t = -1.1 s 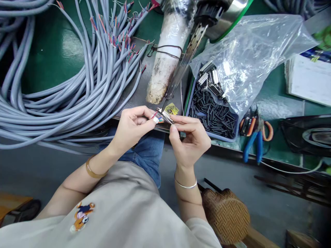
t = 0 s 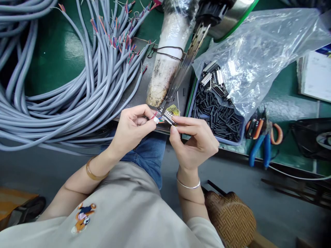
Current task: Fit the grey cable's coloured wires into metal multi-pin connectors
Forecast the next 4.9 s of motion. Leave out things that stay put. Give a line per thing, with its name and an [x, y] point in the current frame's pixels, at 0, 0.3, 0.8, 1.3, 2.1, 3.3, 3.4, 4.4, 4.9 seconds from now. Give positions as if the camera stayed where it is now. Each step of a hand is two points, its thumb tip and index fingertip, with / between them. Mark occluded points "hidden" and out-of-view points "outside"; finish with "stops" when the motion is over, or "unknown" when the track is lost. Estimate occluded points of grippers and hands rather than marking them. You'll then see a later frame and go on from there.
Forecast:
right hand: [171, 126]/[172, 131] [171, 126]/[173, 131] [168, 124]/[169, 130] [167, 123]/[169, 128] [165, 126]/[167, 131] [168, 127]/[170, 131] [168, 126]/[169, 129] [165, 127]/[166, 130] [166, 123]/[167, 127]

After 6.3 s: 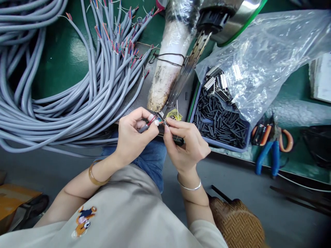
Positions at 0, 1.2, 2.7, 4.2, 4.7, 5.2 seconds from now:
metal multi-pin connector: [162, 119] [164, 126] [162, 119] [162, 132] [158, 126] [161, 118]
grey cable with coloured wires: [148, 125] [154, 130] [150, 123] [151, 134] [149, 130] [151, 121]
thin silver solder wire: [177, 109] [193, 112] [180, 105] [200, 122] [182, 106] [183, 101]
left hand: [160, 124]/[153, 126] [161, 135]/[154, 133] [161, 125]/[153, 125] [157, 137]/[152, 139] [160, 134]/[149, 134] [163, 122]/[154, 124]
right hand: [165, 128]/[166, 133] [193, 143]/[192, 136] [164, 130]/[164, 136] [186, 156]/[185, 154] [165, 137]/[165, 139] [166, 127]/[166, 131]

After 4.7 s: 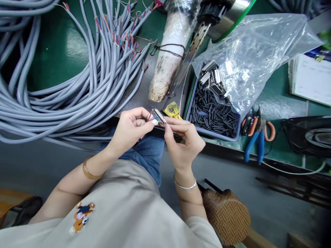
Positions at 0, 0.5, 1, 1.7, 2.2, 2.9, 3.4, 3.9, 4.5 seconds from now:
metal multi-pin connector: [159, 116] [162, 108] [169, 127] [168, 127] [167, 125] [168, 126] [167, 127] [163, 121] [161, 121]
grey cable with coloured wires: [151, 120] [153, 111] [153, 131] [155, 133] [155, 131] [149, 134] [154, 131] [151, 127] [150, 128]
thin silver solder wire: [182, 96] [183, 91] [187, 92] [185, 99] [185, 100] [193, 115] [187, 109] [183, 101] [182, 102]
left hand: [161, 123]/[150, 125] [164, 112]/[156, 114] [164, 133]/[161, 133] [162, 141]/[156, 138] [161, 138]/[159, 136] [160, 136]/[161, 136] [162, 134]/[155, 132] [157, 132]/[154, 127] [149, 132]/[149, 131]
right hand: [165, 127]/[166, 129] [166, 118]/[167, 120] [170, 124]/[173, 127] [170, 136]/[176, 141] [172, 133]/[175, 137] [168, 138]/[165, 131] [186, 138]/[181, 134] [168, 132]/[167, 135] [166, 133]/[165, 136]

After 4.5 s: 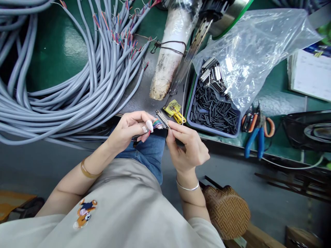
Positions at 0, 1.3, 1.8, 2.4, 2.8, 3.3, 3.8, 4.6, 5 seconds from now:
metal multi-pin connector: [163, 119] [161, 117] [164, 110] [166, 107] [165, 109] [166, 108] [164, 110] [168, 138] [166, 206]
grey cable with coloured wires: [152, 126] [150, 123] [150, 118] [150, 115] [149, 116] [149, 116] [149, 117] [147, 136] [155, 196]
thin silver solder wire: [184, 100] [180, 99] [184, 92] [181, 93] [181, 93] [180, 93] [179, 95] [190, 104] [232, 95]
left hand: [151, 131]/[151, 130] [158, 126]/[149, 126] [161, 116]/[155, 119] [164, 110]/[156, 115] [162, 115]/[155, 119] [160, 114]/[156, 118] [160, 117]/[156, 119] [155, 145]/[156, 137] [157, 201]/[157, 214]
right hand: [168, 131]/[168, 134] [166, 129]/[167, 130] [168, 122]/[169, 125] [169, 116]/[171, 117] [168, 117]/[169, 122] [167, 116]/[169, 119] [165, 120]/[167, 124] [167, 137]/[169, 142] [243, 115]/[230, 119]

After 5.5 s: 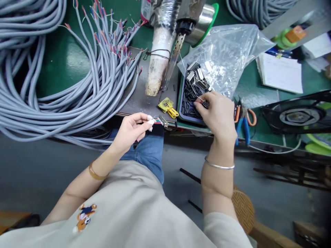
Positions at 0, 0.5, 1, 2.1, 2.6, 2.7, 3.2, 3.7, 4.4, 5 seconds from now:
metal multi-pin connector: [163, 123] [169, 126] hidden [159, 117] [159, 109] [159, 108] [158, 104] [161, 103] stops
grey cable with coloured wires: [151, 123] [158, 125] [152, 129] [152, 124] [150, 116] [150, 115] [148, 111] stops
thin silver solder wire: [190, 84] [176, 90] [176, 90] [175, 95] [177, 94] [173, 95] [170, 94] [168, 96] hidden hidden
small black sleeve: [197, 103] [171, 119] [161, 126] hidden hidden hidden hidden hidden hidden hidden
left hand: [159, 123]/[151, 122] [164, 126]/[159, 128] [162, 134]/[159, 129] [162, 127]/[154, 127] [159, 117]/[150, 118] [159, 116]/[151, 117] [156, 110]/[151, 113] [157, 105]/[152, 109] stops
right hand: [193, 100]/[197, 104] [174, 118]/[171, 121] [163, 125]/[162, 129] [165, 124]/[166, 124] [192, 118]/[199, 110] [175, 119]/[176, 115] [166, 116]/[168, 117] [166, 112]/[166, 112] [164, 108]/[164, 108] [162, 107]/[164, 110]

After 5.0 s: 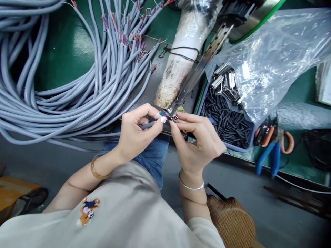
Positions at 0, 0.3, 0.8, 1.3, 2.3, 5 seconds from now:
metal multi-pin connector: [171, 115] [171, 114] [169, 117] [170, 122] [171, 115] [154, 140]
grey cable with coloured wires: [151, 124] [151, 124] [152, 127] [151, 133] [152, 123] [142, 143]
left hand: [165, 120]/[159, 124] [165, 119]/[159, 124] [163, 124]/[158, 127] [163, 131]/[161, 133] [164, 119]/[163, 123] [149, 148]/[146, 144]
right hand: [172, 122]/[173, 127] [170, 121]/[172, 124] [169, 127]/[173, 134] [192, 135]/[191, 134] [173, 122]/[173, 124] unknown

